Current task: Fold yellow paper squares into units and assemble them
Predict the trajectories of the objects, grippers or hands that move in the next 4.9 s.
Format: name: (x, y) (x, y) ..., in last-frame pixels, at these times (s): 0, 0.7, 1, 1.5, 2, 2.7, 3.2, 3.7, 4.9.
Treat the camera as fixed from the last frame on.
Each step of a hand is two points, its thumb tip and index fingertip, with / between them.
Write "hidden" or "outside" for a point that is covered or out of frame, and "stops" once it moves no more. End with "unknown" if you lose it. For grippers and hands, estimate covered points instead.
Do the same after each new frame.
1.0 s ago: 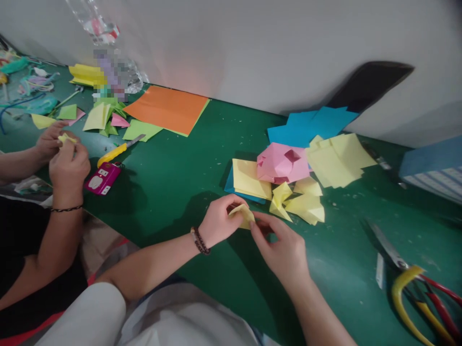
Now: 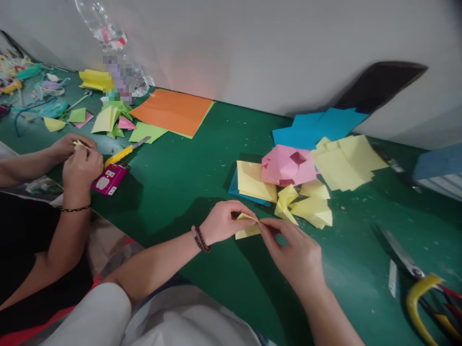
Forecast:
folded yellow paper unit: (248, 226) (255, 222) (244, 218) (265, 221) (253, 225) (248, 223) (255, 223) (258, 222) (326, 213)
left hand: (256, 220)/(257, 220) (255, 223)/(262, 217) (249, 219)/(254, 218) (257, 227)/(258, 207) (254, 220)/(258, 203) (252, 227)/(260, 201) (251, 224)/(260, 205) (249, 212)/(249, 199) (267, 225)/(281, 209)
right hand: (263, 224)/(261, 222) (269, 223)/(267, 223) (256, 228)/(252, 224) (284, 228)/(277, 224) (271, 230)/(266, 230) (265, 227)/(267, 220) (263, 232)/(268, 223) (267, 227)/(269, 219) (322, 215)/(326, 202)

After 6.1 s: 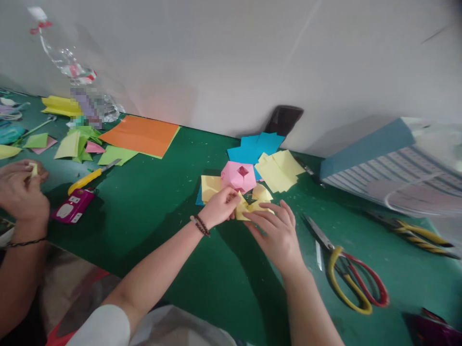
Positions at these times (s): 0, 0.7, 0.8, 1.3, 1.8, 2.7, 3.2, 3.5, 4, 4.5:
folded yellow paper unit: (261, 208) (261, 208) (261, 208) (261, 208) (261, 208) (261, 208) (266, 214) (269, 217) stops
folded yellow paper unit: (242, 209) (251, 206) (248, 206) (241, 220) (244, 218) (294, 210) (273, 210) (289, 203) (258, 192) (258, 192)
left hand: (240, 197)/(239, 200) (233, 207)/(240, 208) (234, 210)/(241, 210) (236, 220)/(241, 211) (247, 237)/(247, 205) (248, 212)/(247, 199) (262, 224)/(263, 205) (262, 215)/(262, 205) (266, 216)/(265, 208) (263, 214)/(264, 210)
right hand: (250, 219)/(245, 214) (266, 211)/(263, 208) (261, 212)/(257, 209) (248, 227)/(241, 214) (258, 220)/(257, 216) (289, 216)/(293, 202) (273, 214)/(275, 202) (281, 207)/(287, 195) (270, 182)/(258, 180) (270, 212)/(270, 194)

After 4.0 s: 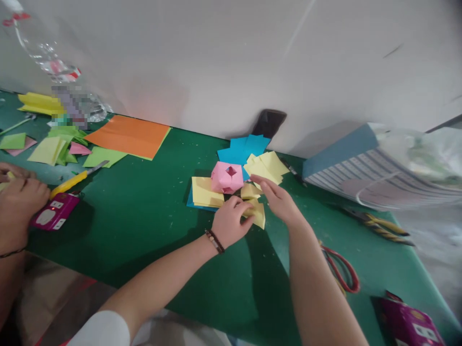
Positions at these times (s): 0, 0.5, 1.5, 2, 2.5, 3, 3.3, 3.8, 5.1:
pink origami ball: (227, 178) (227, 178) (227, 176) (225, 168) stops
yellow paper square: (206, 191) (206, 191) (206, 191) (206, 191) (210, 198) (196, 268) (179, 264) (179, 249) (189, 240)
left hand: (254, 215)/(252, 207) (250, 214)/(251, 209) (204, 205)/(204, 191) (203, 209)/(206, 204) (204, 204)/(206, 207) (188, 267)/(191, 275) (193, 280)/(194, 280) (182, 259)/(190, 248) (186, 253)/(194, 251)
right hand: (257, 183)/(246, 181) (256, 211)/(257, 195) (235, 192)/(235, 176) (231, 175)/(229, 162) (251, 213)/(250, 198) (222, 276)/(210, 274) (205, 288)/(197, 278) (212, 254)/(208, 245) (211, 250)/(208, 243)

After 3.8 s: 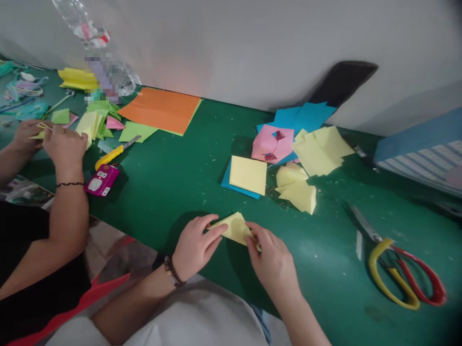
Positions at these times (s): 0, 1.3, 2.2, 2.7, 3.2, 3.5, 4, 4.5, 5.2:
yellow paper square: (235, 228) (238, 224) (240, 232) stops
left hand: (218, 235)/(226, 226) (222, 230)/(229, 229) (223, 230)/(232, 230) (223, 231)/(232, 230) (223, 230)/(232, 229) (213, 223)/(231, 229) (217, 224)/(233, 230) (218, 224)/(232, 231) (225, 239)/(241, 229)
right hand: (250, 235)/(245, 226) (248, 231)/(243, 223) (237, 266)/(230, 257) (227, 268)/(224, 245) (266, 279)/(267, 268) (262, 249)/(260, 251) (223, 232)/(223, 240) (211, 227)/(211, 236) (254, 249)/(255, 251)

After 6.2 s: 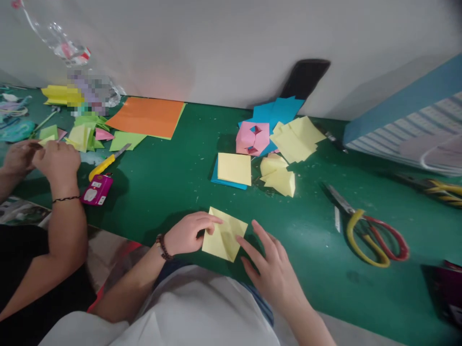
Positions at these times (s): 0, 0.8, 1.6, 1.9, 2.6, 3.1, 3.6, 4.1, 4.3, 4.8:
left hand: (205, 232)/(211, 238) (211, 247)/(217, 243) (214, 232)/(223, 223) (213, 232)/(222, 222) (214, 230)/(223, 218) (212, 230)/(222, 219) (211, 232)/(223, 220) (211, 229)/(221, 220) (208, 223)/(220, 220) (209, 223)/(219, 222)
right hand: (247, 253)/(237, 238) (238, 250)/(231, 244) (235, 232)/(229, 223) (235, 230)/(229, 223) (234, 230)/(229, 222) (234, 258)/(228, 251) (229, 272)/(224, 262) (263, 265)/(263, 262) (244, 246)/(245, 247) (209, 235)/(212, 244)

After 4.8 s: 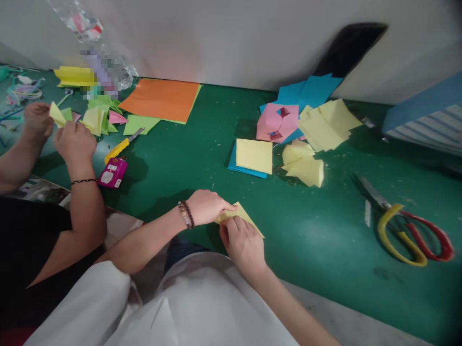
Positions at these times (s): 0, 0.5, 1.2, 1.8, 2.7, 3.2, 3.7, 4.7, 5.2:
yellow paper square: (239, 215) (240, 218) (240, 219) (245, 228) (245, 219) stops
left hand: (225, 210)/(235, 210) (224, 210)/(234, 209) (228, 211)/(242, 206) (219, 226)/(231, 234) (235, 219)/(240, 212) (233, 217)/(236, 213) (233, 216)/(236, 212) (234, 221)/(234, 212) (231, 223)/(235, 211)
right hand: (225, 222)/(227, 231) (212, 219)/(215, 228) (250, 234)/(255, 231) (266, 241)/(258, 233) (261, 221)/(257, 214) (257, 216)/(254, 213) (258, 215)/(253, 213) (261, 216)/(257, 211) (240, 257)/(235, 246)

